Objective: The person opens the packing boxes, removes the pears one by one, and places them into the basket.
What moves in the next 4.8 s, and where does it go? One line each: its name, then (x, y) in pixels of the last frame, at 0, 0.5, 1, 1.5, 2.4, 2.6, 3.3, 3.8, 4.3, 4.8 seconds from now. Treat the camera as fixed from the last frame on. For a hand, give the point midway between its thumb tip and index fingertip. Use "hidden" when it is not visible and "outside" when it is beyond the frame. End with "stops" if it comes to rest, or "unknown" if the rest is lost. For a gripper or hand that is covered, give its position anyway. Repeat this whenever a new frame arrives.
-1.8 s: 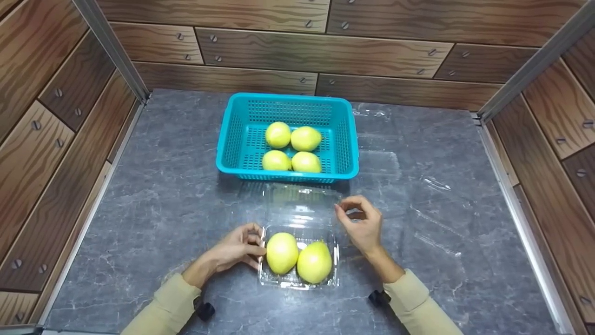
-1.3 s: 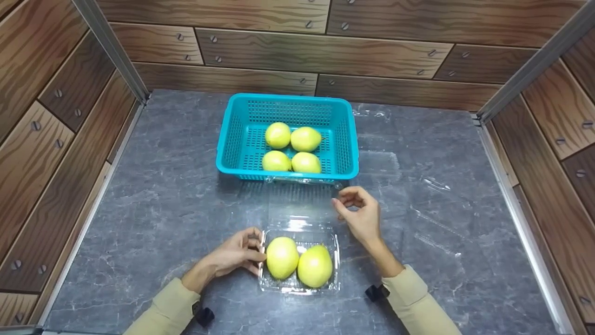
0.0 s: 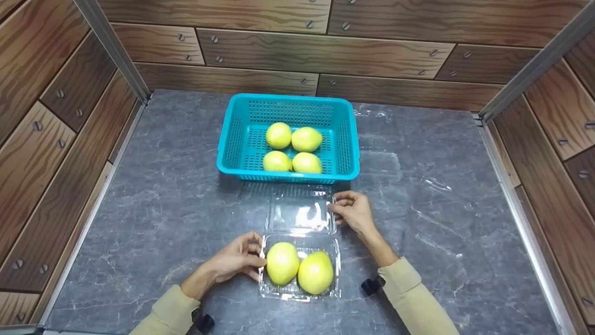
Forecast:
left hand: (275, 258) (277, 254) (278, 250) (278, 250) (278, 250) (278, 250) (276, 246) (276, 232) (282, 239) (291, 258)
right hand: (339, 206) (338, 205) (339, 202) (344, 210) (344, 236) (343, 239) stops

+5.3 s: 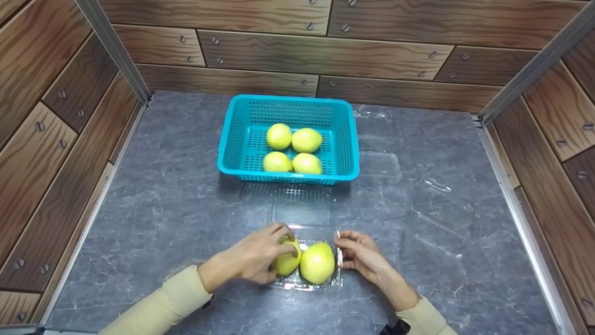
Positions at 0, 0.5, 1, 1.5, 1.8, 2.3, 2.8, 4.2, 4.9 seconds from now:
yellow pear: (285, 255) (286, 256) (287, 257) (287, 254) (283, 238) (269, 203) (262, 178) (253, 155) (255, 157)
left hand: (295, 266) (299, 268) (302, 270) (301, 265) (297, 251) (285, 218) (279, 190) (272, 161) (274, 164)

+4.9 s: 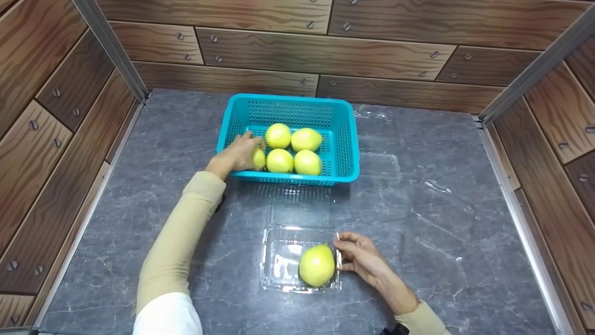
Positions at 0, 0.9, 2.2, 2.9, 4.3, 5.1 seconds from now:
yellow pear: (317, 266) (317, 266) (317, 266) (317, 265) (315, 259) (305, 222)
left hand: (272, 164) (293, 171) (325, 256) (325, 273) (325, 269) (314, 235)

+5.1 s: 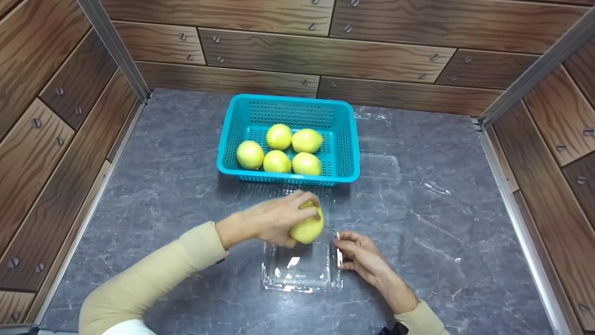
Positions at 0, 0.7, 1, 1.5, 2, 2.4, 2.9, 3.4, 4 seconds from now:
yellow pear: (305, 221) (285, 174) (277, 160) (265, 152) (244, 150) (244, 142) (253, 131) (256, 128) hidden
left hand: (314, 234) (297, 186) (288, 169) (277, 162) (258, 161) (258, 153) (267, 141) (270, 134) unknown

